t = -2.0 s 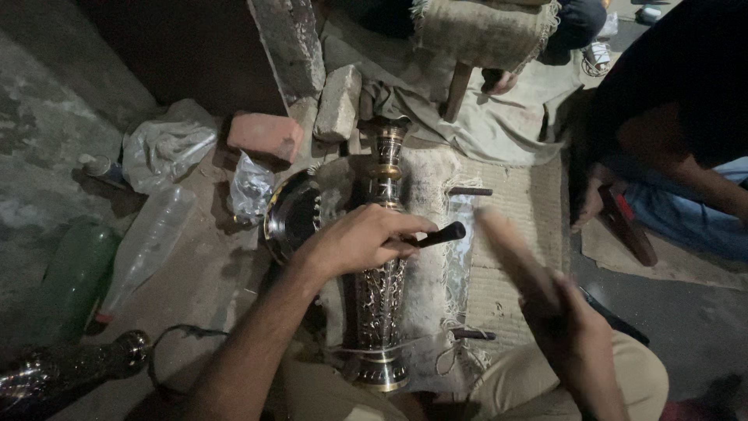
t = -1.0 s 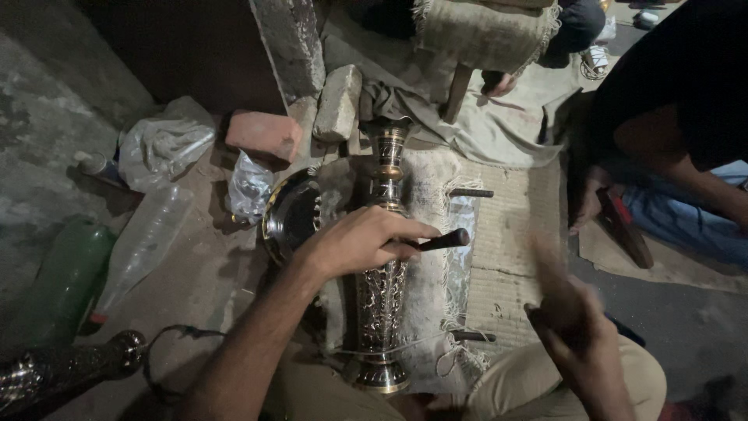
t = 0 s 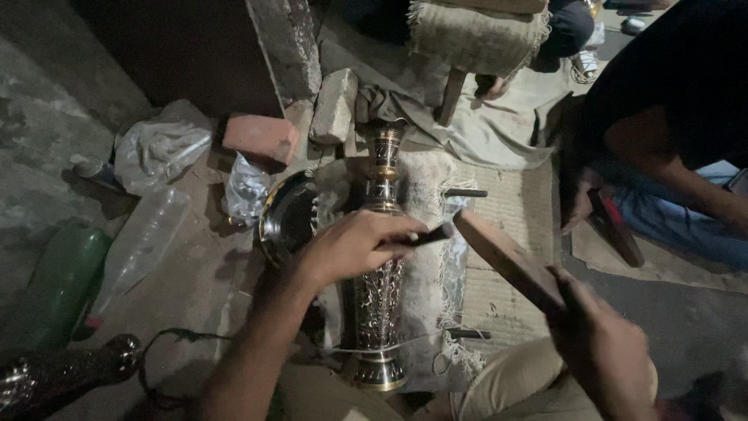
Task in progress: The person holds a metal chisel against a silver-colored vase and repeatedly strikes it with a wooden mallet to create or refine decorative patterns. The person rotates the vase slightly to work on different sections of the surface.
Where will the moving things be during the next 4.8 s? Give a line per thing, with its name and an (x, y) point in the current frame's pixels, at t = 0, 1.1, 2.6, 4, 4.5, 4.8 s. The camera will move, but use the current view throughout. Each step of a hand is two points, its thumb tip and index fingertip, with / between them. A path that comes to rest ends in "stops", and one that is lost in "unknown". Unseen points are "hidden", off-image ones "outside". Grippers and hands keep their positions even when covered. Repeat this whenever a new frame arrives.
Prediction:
dark metal chisel: (428, 237) (380, 244) (382, 239) (406, 248) (413, 245) (414, 245)
wooden mallet stick: (526, 275) (478, 212) (490, 219) (479, 280) (548, 274) (519, 275)
left hand: (412, 255)/(429, 225) (393, 259)/(384, 237) (392, 258)/(382, 230) (394, 267)/(410, 235) (399, 266)/(417, 234) (396, 263)/(417, 234)
right hand: (555, 316)/(564, 276) (530, 231)/(505, 181) (538, 248)/(520, 199) (496, 322)/(509, 284) (517, 298)/(536, 267) (530, 307)/(545, 269)

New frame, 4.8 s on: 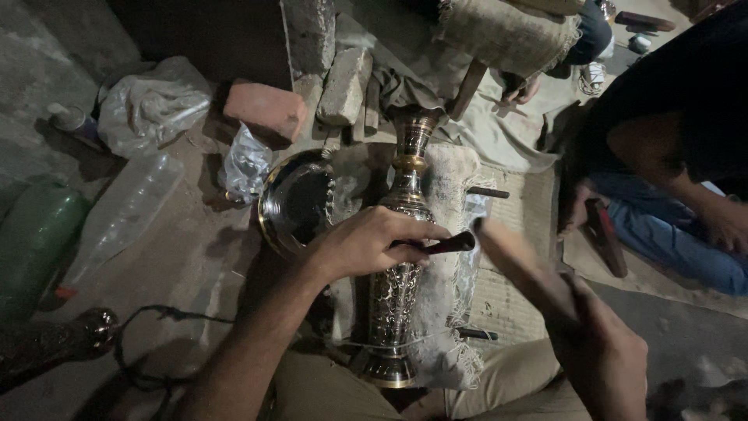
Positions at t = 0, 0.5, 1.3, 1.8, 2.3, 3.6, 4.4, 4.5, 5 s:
dark metal chisel: (445, 246) (443, 248) (441, 248) (443, 243) (449, 246) (409, 206) (407, 199) stops
wooden mallet stick: (540, 284) (562, 297) (551, 286) (598, 283) (614, 297) (540, 206) (507, 178) (508, 170) (526, 146)
left hand: (424, 262)/(450, 235) (422, 265)/(448, 238) (419, 262)/(446, 238) (426, 260)/(450, 232) (428, 261)/(451, 239) (422, 229)/(417, 194) (417, 224)/(411, 196) (416, 224)/(412, 195) (419, 223)/(417, 187)
right hand: (547, 316)/(569, 280) (547, 318)/(565, 292) (557, 322)/(585, 287) (564, 321)/(589, 293) (556, 324)/(603, 286) (541, 238)/(551, 195) (551, 205)/(538, 147) (545, 203)/(545, 143) (558, 203)/(551, 143)

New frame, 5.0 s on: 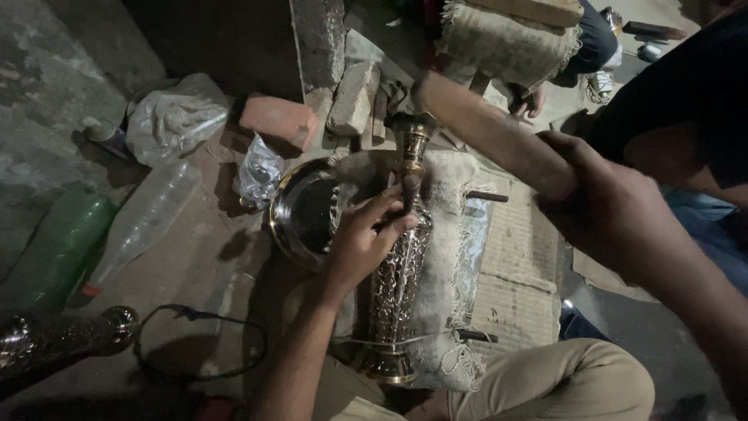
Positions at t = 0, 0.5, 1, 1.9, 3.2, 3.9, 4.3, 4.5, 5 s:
dark metal chisel: (408, 196) (403, 201) (428, 209) (428, 205) (397, 204) (392, 225) stops
wooden mallet stick: (514, 147) (529, 179) (535, 225) (518, 198) (557, 207) (510, 197) (490, 190) (488, 188) (505, 190)
left hand: (417, 221)/(414, 187) (412, 224)/(409, 206) (427, 230)/(429, 196) (425, 227)/(428, 196) (414, 223)/(410, 207) (414, 234)/(399, 228) (413, 235)/(400, 232) (411, 234)/(401, 228) (411, 232)/(401, 219)
right hand: (547, 200)/(538, 143) (561, 200)/(539, 141) (555, 236)/(537, 197) (551, 230)/(549, 180) (595, 228)/(572, 182) (562, 213)/(528, 167) (544, 211)/(510, 169) (544, 211)/(513, 163) (554, 209)/(526, 155)

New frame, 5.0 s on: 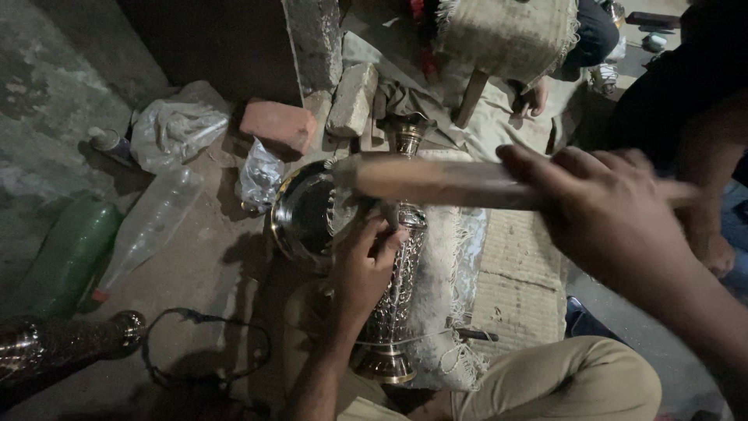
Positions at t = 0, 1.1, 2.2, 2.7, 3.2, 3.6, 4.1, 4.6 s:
dark metal chisel: (387, 220) (384, 229) (398, 229) (401, 227) (404, 229) (408, 233) (411, 235) (417, 231)
wooden mallet stick: (497, 187) (514, 203) (496, 201) (493, 193) (520, 212) (532, 220) (502, 265) (517, 233)
left hand: (405, 232)/(395, 219) (405, 243)/(394, 233) (409, 244)/(404, 220) (411, 241)/(409, 220) (411, 241)/(407, 221) (416, 248)/(408, 219) (416, 257)/(412, 220) (418, 254)/(419, 222)
right hand: (547, 205)/(516, 151) (555, 253)/(551, 201) (534, 235)/(525, 181) (534, 226)/(521, 175) (550, 229)/(535, 184) (568, 236)/(567, 178) (530, 291)/(527, 255) (544, 264)/(543, 212)

